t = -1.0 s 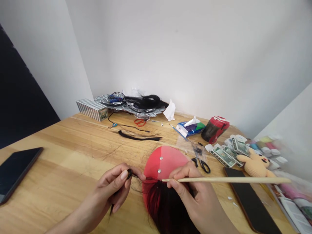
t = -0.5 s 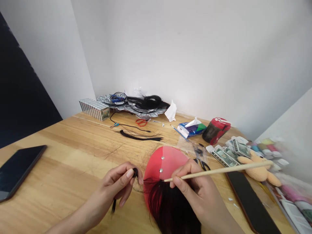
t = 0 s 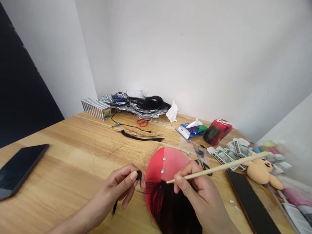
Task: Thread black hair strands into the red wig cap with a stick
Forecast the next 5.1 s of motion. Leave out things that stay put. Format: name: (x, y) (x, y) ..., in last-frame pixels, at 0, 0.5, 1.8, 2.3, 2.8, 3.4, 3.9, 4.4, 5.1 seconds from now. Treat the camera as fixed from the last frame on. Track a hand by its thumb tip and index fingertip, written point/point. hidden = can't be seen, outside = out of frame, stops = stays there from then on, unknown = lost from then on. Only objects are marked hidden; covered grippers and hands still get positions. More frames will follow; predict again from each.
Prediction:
long wooden stick: (218, 168) (221, 169) (296, 223) (168, 203) (168, 205) (169, 207) (180, 208) (271, 219) outside
thin bundle of black hair strands: (136, 177) (138, 180) (113, 173) (116, 179) (117, 178) (133, 178) (167, 185) (194, 171) (173, 132)
left hand: (140, 171)/(141, 188) (142, 174)/(144, 190) (126, 153)/(125, 162) (131, 158)/(127, 171) (131, 158)/(128, 172) (134, 171)/(138, 181) (162, 189)/(160, 211) (194, 166)/(177, 186) (154, 123)/(144, 136)
right hand: (175, 172)/(178, 187) (178, 171)/(182, 187) (243, 184)/(227, 179) (165, 185)/(161, 191) unknown

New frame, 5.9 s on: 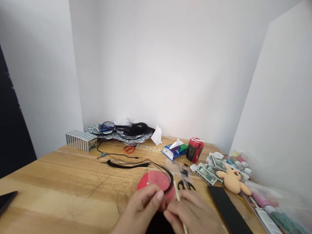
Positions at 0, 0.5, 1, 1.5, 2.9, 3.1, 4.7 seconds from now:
long wooden stick: (197, 209) (209, 206) (213, 208) (183, 217) (175, 219) (179, 221) outside
thin bundle of black hair strands: (170, 182) (164, 184) (165, 192) (169, 205) (151, 168) (168, 197) (101, 168)
left hand: (167, 188)/(162, 208) (159, 187)/(161, 201) (154, 191)/(147, 213) (165, 204)/(168, 215) (152, 173)/(148, 190) (163, 194)/(163, 216) (98, 131)/(96, 140)

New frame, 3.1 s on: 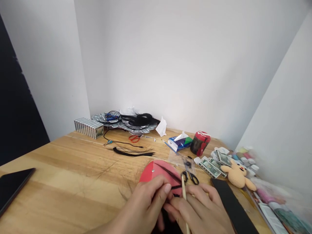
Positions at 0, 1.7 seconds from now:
long wooden stick: (186, 208) outside
thin bundle of black hair strands: (175, 185) (109, 153)
left hand: (170, 182)/(169, 202) (104, 117)/(103, 126)
right hand: (174, 202)/(171, 209) (155, 200)/(154, 225)

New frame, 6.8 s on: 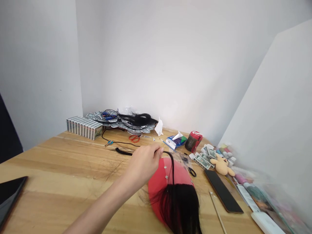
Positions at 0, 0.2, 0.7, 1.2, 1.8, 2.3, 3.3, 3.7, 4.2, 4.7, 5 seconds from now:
long wooden stick: (218, 213) (218, 213) (218, 213) (218, 213) (218, 213) (218, 213) (219, 216) (214, 188) (200, 179) (206, 187) (202, 190)
thin bundle of black hair strands: (172, 162) (175, 165) (178, 174) (184, 159) (173, 150) (179, 157) hidden hidden hidden hidden hidden
left hand: (160, 149)/(160, 160) (162, 153)/(164, 163) (171, 154)/(170, 164) (177, 151)/(176, 161) (178, 144)/(174, 152) (177, 153)/(177, 156) (163, 180)/(169, 193) (171, 202)/(170, 206) (173, 212)/(170, 213) (172, 210)/(173, 212) (173, 209)/(177, 208)

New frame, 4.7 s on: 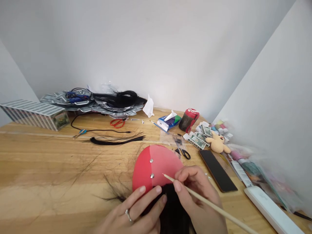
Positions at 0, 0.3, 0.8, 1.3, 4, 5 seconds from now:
long wooden stick: (210, 204) (202, 204) (195, 203) (198, 211) (188, 210) (237, 206)
left hand: (157, 223)/(160, 219) (158, 223)/(165, 214) (157, 220)/(168, 210) unknown
right hand: (175, 178)/(177, 183) (173, 182)/(171, 187) (171, 182)/(171, 186) (176, 189)/(166, 191) (173, 190)/(171, 199) (171, 185)/(169, 196)

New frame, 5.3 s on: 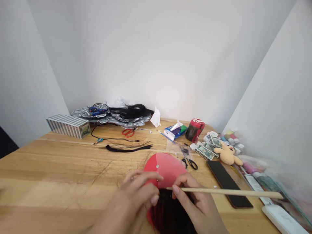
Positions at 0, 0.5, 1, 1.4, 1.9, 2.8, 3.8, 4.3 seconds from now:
long wooden stick: (224, 192) (219, 185) (220, 184) (216, 181) (213, 178) (217, 183) (218, 187) (223, 191)
thin bundle of black hair strands: hidden (153, 189) (154, 193) hidden hidden (144, 186) (157, 188) (157, 189)
left hand: (154, 190)/(158, 204) (162, 185)/(158, 200) (161, 188)/(158, 200) (158, 191)/(159, 201) (158, 195)/(156, 204) (162, 183)/(160, 197) (162, 182)/(153, 197) (162, 182)/(153, 196)
right hand: (174, 184)/(173, 195) (174, 182)/(174, 194) (175, 181)/(174, 194) (174, 179)/(175, 191) (175, 178)/(177, 192) (177, 181)/(176, 191) (176, 184)/(176, 194) (177, 184)/(177, 194)

